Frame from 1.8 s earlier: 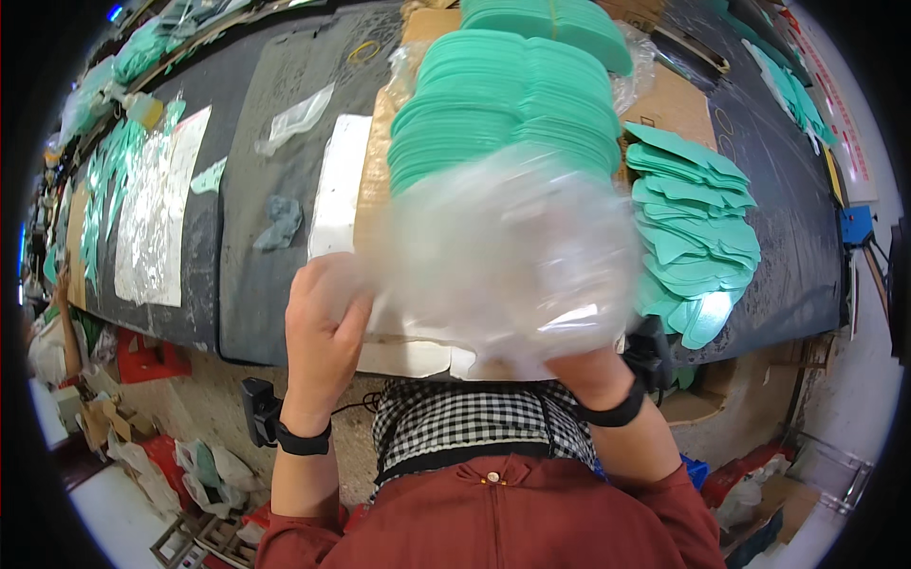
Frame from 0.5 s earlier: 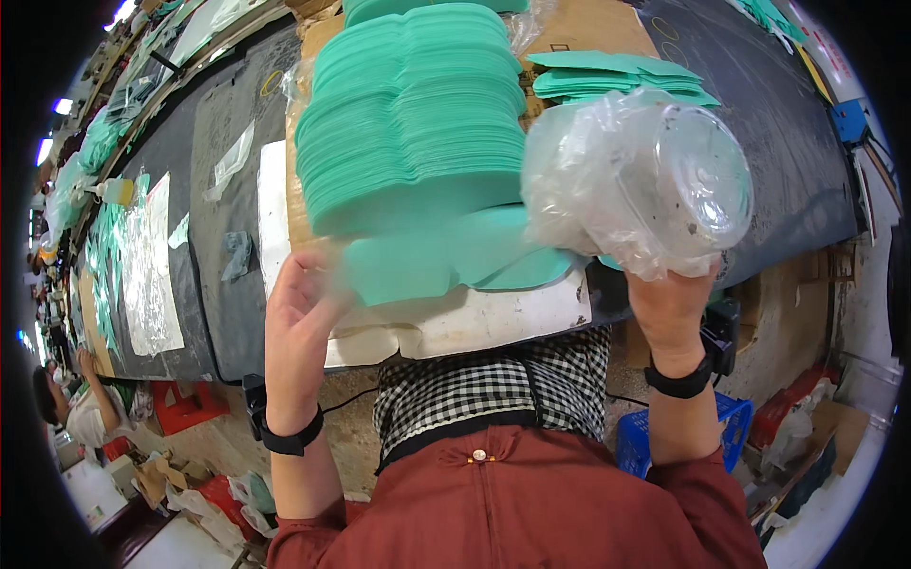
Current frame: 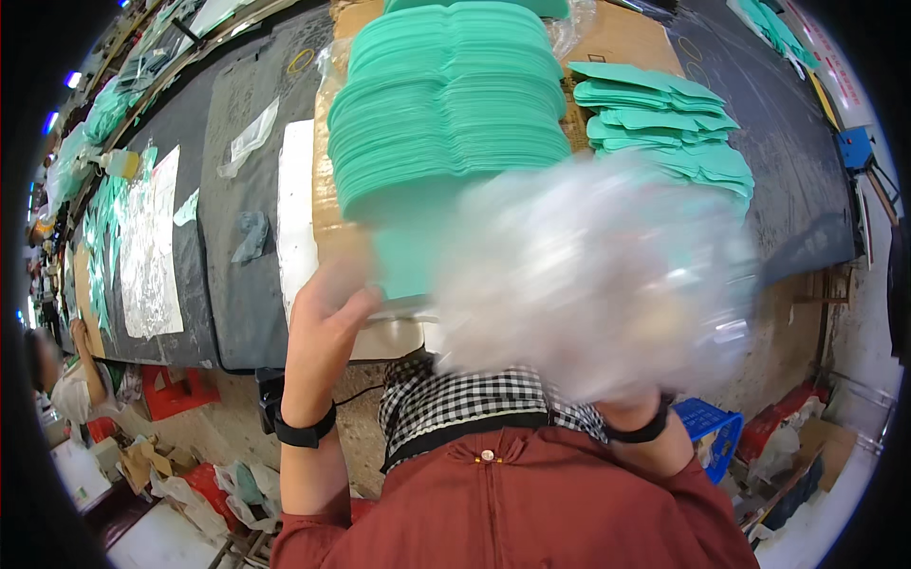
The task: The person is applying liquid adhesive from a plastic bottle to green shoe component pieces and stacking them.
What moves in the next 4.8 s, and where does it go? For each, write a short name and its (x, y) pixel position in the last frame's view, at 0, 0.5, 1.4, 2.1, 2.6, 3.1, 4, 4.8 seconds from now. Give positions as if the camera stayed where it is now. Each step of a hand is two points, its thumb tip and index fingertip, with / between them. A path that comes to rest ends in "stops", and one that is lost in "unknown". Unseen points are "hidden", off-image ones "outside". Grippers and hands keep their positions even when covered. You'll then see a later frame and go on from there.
plastic glue bottle wrapped in a clear bag: (591, 277) (599, 201) (634, 236) (653, 240) (726, 261) (594, 307) (664, 267) (618, 276)
green shoe component piece: (406, 259) (437, 274) (432, 259) (449, 249) (488, 246) (457, 249) (481, 257) (427, 256)
left hand: (371, 289)/(377, 270) (354, 314)/(364, 299) (348, 305)/(332, 284) (345, 290)/(346, 269) (393, 257)/(385, 238) (380, 221)/(342, 193) (406, 248)/(386, 238) (350, 285)/(340, 259)
right hand: (530, 338)/(559, 271) (577, 263)/(593, 211) (606, 270)/(659, 212) (615, 281)/(644, 241) (747, 296)/(752, 256) (572, 287)/(599, 244) (673, 273)/(646, 202) (596, 275)/(585, 226)

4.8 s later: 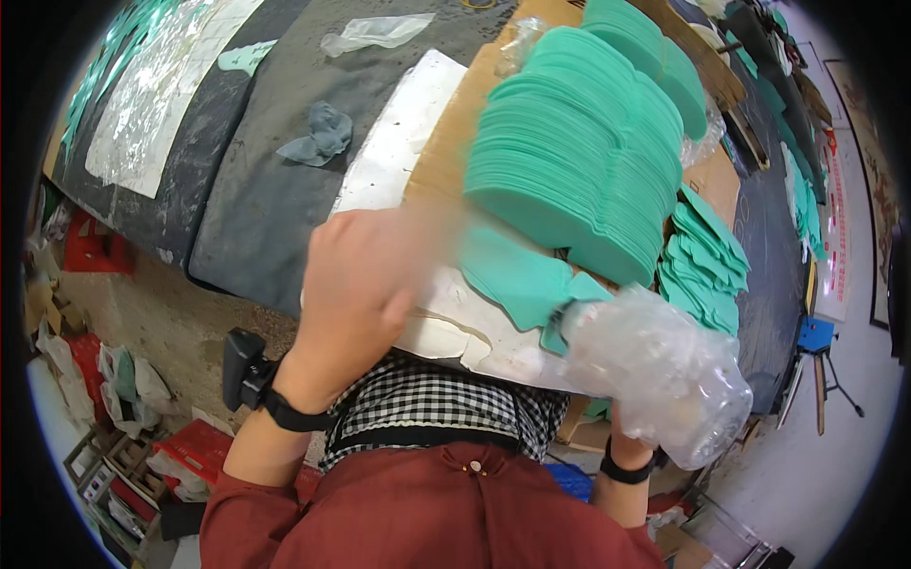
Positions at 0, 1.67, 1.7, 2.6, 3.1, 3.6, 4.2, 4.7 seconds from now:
plastic glue bottle wrapped in a clear bag: (655, 370) (665, 449) (671, 450) (499, 277) (653, 334) (686, 408) (677, 392) (678, 387)
green shoe component piece: (524, 282) (548, 297) (548, 298) (529, 283) (518, 274) (562, 297) (538, 293) (550, 299)
left hand: (417, 263)/(425, 232) (447, 270)/(477, 256) (446, 269)/(476, 256) (316, 223)/(307, 169) (472, 270)/(485, 226) (474, 291)/(484, 276) (436, 274)/(455, 271) (464, 302)/(476, 288)
right hand: (644, 363)/(644, 320) (662, 435)/(670, 410) (668, 437)/(675, 412) (486, 271)/(507, 222) (601, 347)/(654, 307) (690, 430)/(697, 401) (666, 410)/(677, 379) (678, 408)/(683, 362)

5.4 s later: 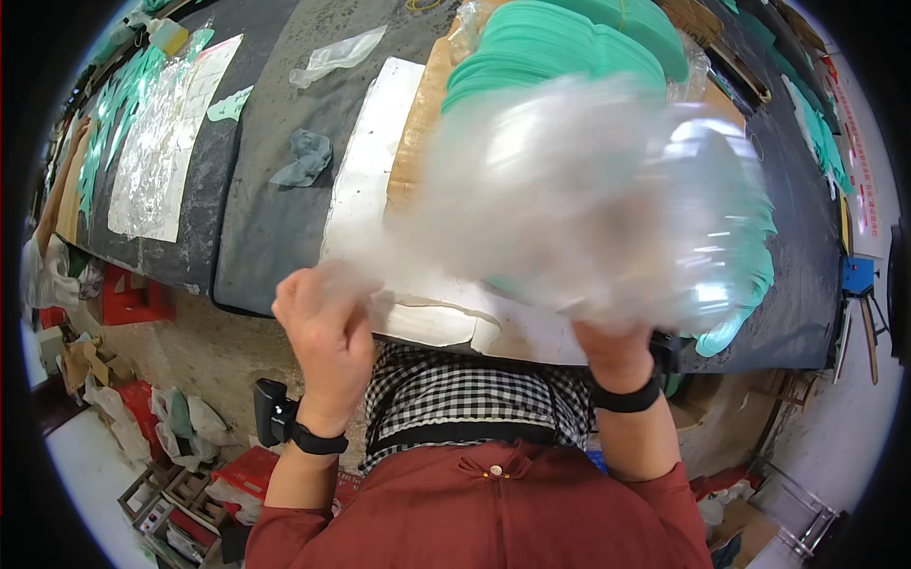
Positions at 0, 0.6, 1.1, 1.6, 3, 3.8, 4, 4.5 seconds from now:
plastic glue bottle wrapped in a clear bag: (584, 206) (708, 351) (645, 310) (638, 401) (734, 363) (687, 374) (731, 371) (671, 371)
green shoe component piece: (559, 273) (559, 273) (500, 255) (558, 271) (588, 280) (560, 268) hidden hidden
green shoe component piece: hidden hidden hidden hidden hidden (649, 192) (650, 230) (563, 264)
left hand: (357, 308)/(370, 284) (442, 265)/(474, 243) (456, 271)/(469, 243) (436, 248)/(451, 202) (563, 316)/(618, 269) (436, 181)/(433, 146) (446, 223)/(434, 203) (456, 242)/(444, 216)
right hand: (526, 282)/(552, 234) (696, 364)/(712, 320) (621, 329)/(684, 283) (645, 365)/(641, 333) (737, 377)/(746, 341) (705, 386)/(714, 346) (747, 410)/(743, 353) (678, 396)/(695, 310)

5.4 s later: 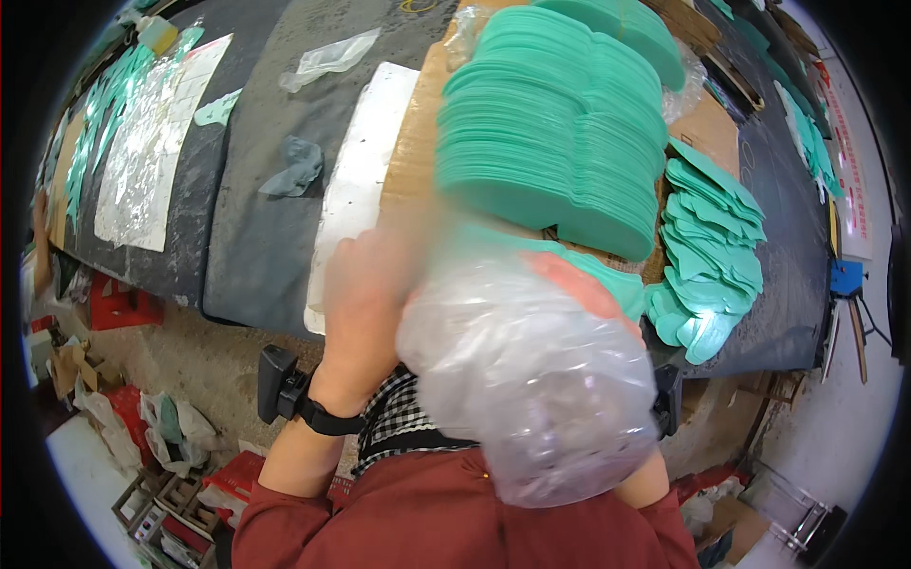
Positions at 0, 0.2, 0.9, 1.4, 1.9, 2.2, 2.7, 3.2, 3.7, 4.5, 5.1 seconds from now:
plastic glue bottle wrapped in a clear bag: (527, 373) (684, 343) (489, 399) (525, 280) (425, 305) (520, 408) (680, 361) (384, 396) (657, 403) (714, 369) (735, 373)
green shoe component piece: (548, 256) (519, 282) (508, 270) (559, 286) (611, 304) (605, 295) (577, 292) (576, 292) (595, 295) (599, 299) (655, 304)
left hand: (428, 279)/(420, 250) (416, 282)/(401, 260) (381, 284)/(375, 227) (255, 284)/(225, 238) (286, 286)/(276, 252) (409, 288)/(401, 253) (433, 285)/(420, 249) (311, 253)/(315, 217) (431, 287)/(424, 249) (440, 309)/(422, 277) (438, 291)/(466, 278)
right hand: (535, 343)/(542, 273) (659, 359)/(673, 335) (499, 355)/(502, 301) (482, 339)/(493, 272) (441, 324)/(455, 236) (517, 377)/(551, 311) (642, 384)/(664, 344) (419, 359)/(420, 301) (654, 396)/(649, 344) (703, 395)/(717, 355) (733, 402)/(748, 370)

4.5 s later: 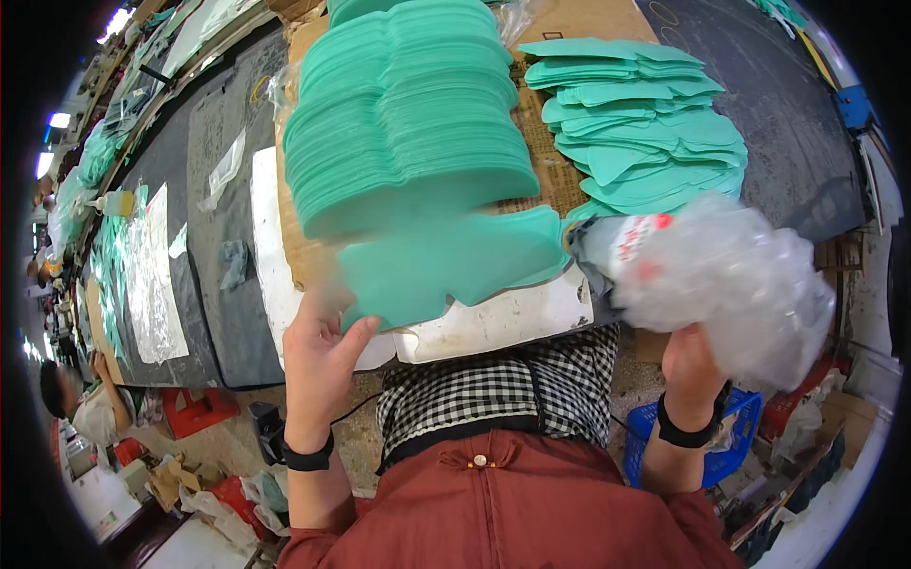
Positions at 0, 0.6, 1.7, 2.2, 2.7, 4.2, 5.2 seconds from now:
plastic glue bottle wrapped in a clear bag: (709, 282) (752, 275) (644, 272) (683, 265) (476, 286) (499, 339) (392, 165)
green shoe component piece: (448, 265) (445, 254) (415, 262) (420, 260) (346, 282) (419, 243) (377, 302)
left hand: (373, 322)/(349, 301) (343, 310)/(346, 293) (392, 313)/(380, 282) (389, 310)/(380, 281) (356, 324)/(349, 302) (351, 322)/(350, 294) (336, 349)/(342, 324)
right hand: (703, 321)/(709, 261) (760, 314)/(769, 264) (605, 311)/(608, 261) (654, 306)/(664, 261) (461, 330)/(453, 268) (498, 350)/(495, 269) (400, 247)/(387, 194)

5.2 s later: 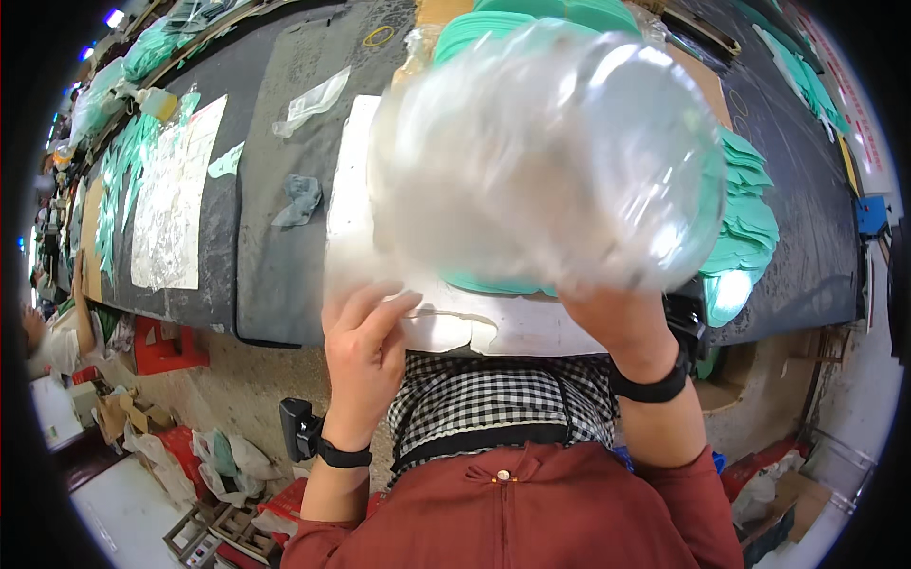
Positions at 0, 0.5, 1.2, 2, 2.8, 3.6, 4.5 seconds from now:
plastic glue bottle wrapped in a clear bag: (548, 164) (736, 284) (706, 337) (738, 349) (661, 345) (704, 318) (440, 309)
green shoe component piece: (491, 284) (546, 259) (541, 263) hidden hidden hidden hidden
green shoe component piece: hidden hidden (507, 207) (517, 261) (530, 267) (528, 267) hidden
left hand: (393, 325)/(412, 300) (440, 295)/(458, 280) (407, 201)/(384, 177) (421, 274)/(411, 266) (439, 270)/(419, 244) (423, 268)/(416, 248) (350, 291)/(347, 260)
right hand: (523, 239)/(541, 188) (699, 328)/(707, 297) (672, 364)/(687, 312) (753, 366)/(769, 326) (606, 346)/(606, 300) (678, 344)/(691, 306) (434, 305)/(424, 246)

